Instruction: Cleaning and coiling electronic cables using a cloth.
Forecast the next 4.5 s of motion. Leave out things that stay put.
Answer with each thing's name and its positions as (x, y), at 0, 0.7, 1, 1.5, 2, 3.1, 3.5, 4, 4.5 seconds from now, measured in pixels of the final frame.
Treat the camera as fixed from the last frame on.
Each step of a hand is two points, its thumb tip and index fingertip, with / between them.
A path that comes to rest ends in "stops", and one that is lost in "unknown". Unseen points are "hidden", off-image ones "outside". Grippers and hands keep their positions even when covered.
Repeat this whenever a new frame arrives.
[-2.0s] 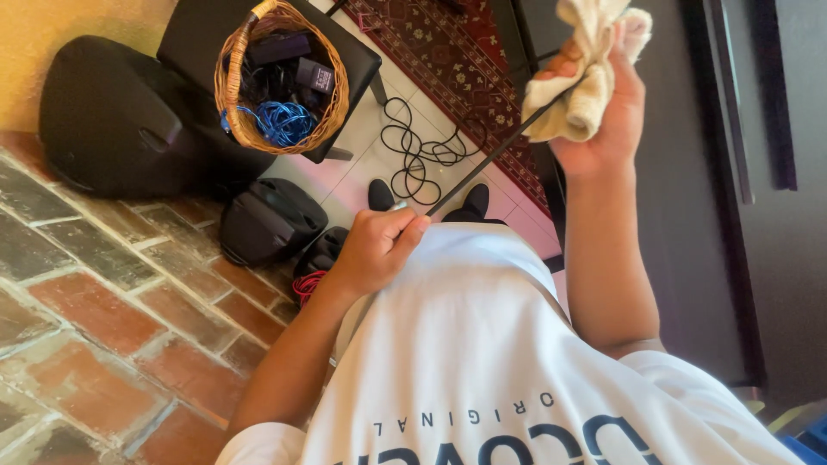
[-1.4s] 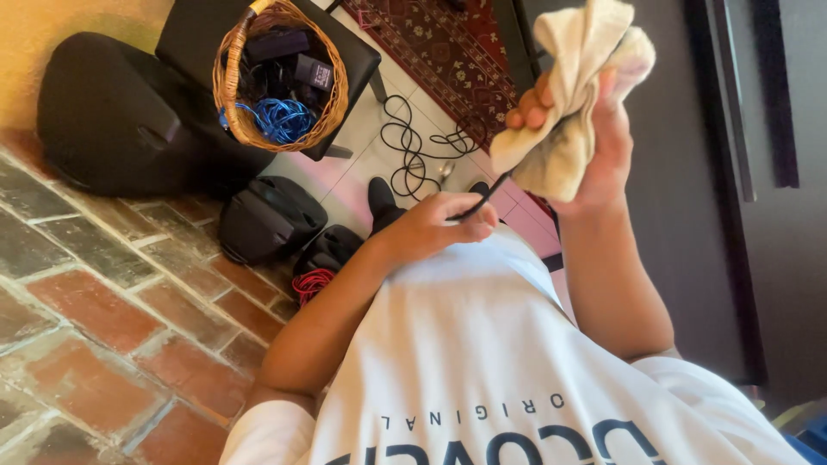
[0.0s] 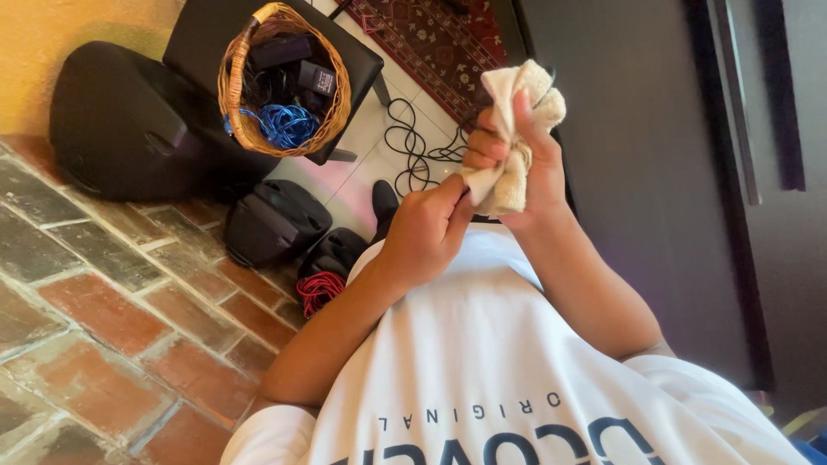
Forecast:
cream cloth: (514, 136) (575, 104) (596, 106) (520, 140) (504, 157) (589, 114) (608, 103) (593, 112) (526, 134)
long black cable: (420, 155) (469, 187) (469, 185) (418, 153) (420, 161) (461, 186) (449, 169) (463, 191) (430, 142)
left hand: (474, 194)/(480, 174) (443, 225)/(419, 228) (414, 228)/(393, 233) (472, 216)/(467, 211) (465, 205)/(453, 215) (375, 231)/(353, 253) (389, 237)/(361, 247) (424, 205)/(413, 197) (497, 192)/(469, 203)
right hand: (529, 92)/(494, 106) (633, 47)/(578, 69) (654, 52)/(601, 77) (556, 108)/(509, 139) (517, 107)/(497, 139) (626, 61)/(591, 79) (651, 50)/(613, 74) (635, 57)/(587, 78) (549, 85)/(512, 108)

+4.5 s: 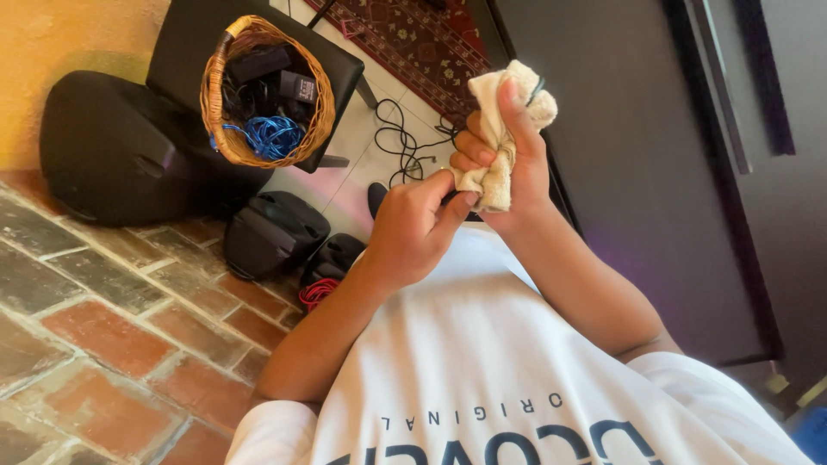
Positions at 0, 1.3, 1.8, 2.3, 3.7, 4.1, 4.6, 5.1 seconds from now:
cream cloth: (504, 133) (524, 116) (470, 146) (500, 114) (525, 96) (515, 116) (515, 124) (556, 104)
long black cable: (408, 149) (429, 217) (398, 157) (434, 202) (394, 171) (393, 162) (410, 161) (457, 197)
left hand: (478, 194)/(453, 206) (397, 273)/(381, 268) (455, 217)/(442, 208) (424, 230)/(394, 251) (420, 231)/(417, 226) (467, 170)/(483, 156) (462, 197)/(446, 203) (428, 233)/(411, 245)
right hand: (522, 82)/(488, 108) (550, 63)/(516, 97) (471, 109)/(455, 126) (517, 59)/(487, 97) (560, 50)/(514, 90) (527, 84)/(490, 96) (539, 65)/(505, 101) (589, 41)/(549, 67)

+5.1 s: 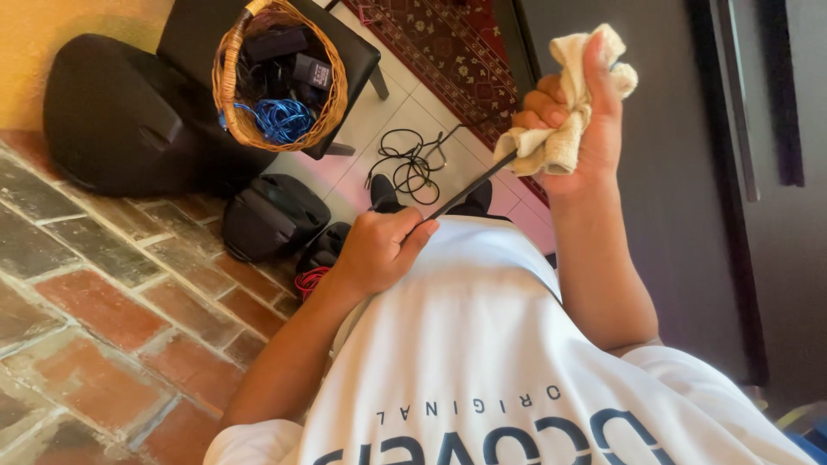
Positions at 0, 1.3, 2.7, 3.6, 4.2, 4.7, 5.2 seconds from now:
cream cloth: (571, 103) (549, 139) (569, 117) (612, 98) (586, 109) (525, 143) (559, 124)
long black cable: (465, 191) (446, 188) (458, 203) (476, 213) (473, 218) (416, 159) (456, 199)
left hand: (433, 225)/(414, 236) (467, 245)/(476, 206) (432, 232)/(417, 236) (409, 247)/(411, 242) (419, 227)/(418, 220) (470, 214)/(483, 217) (426, 229)/(411, 250)
right hand: (610, 41)/(566, 65) (586, 100)/(535, 127) (616, 51)/(566, 81) (683, 43)/(619, 78) (652, 53)/(592, 95) (556, 97)/(508, 113) (605, 66)/(551, 80)

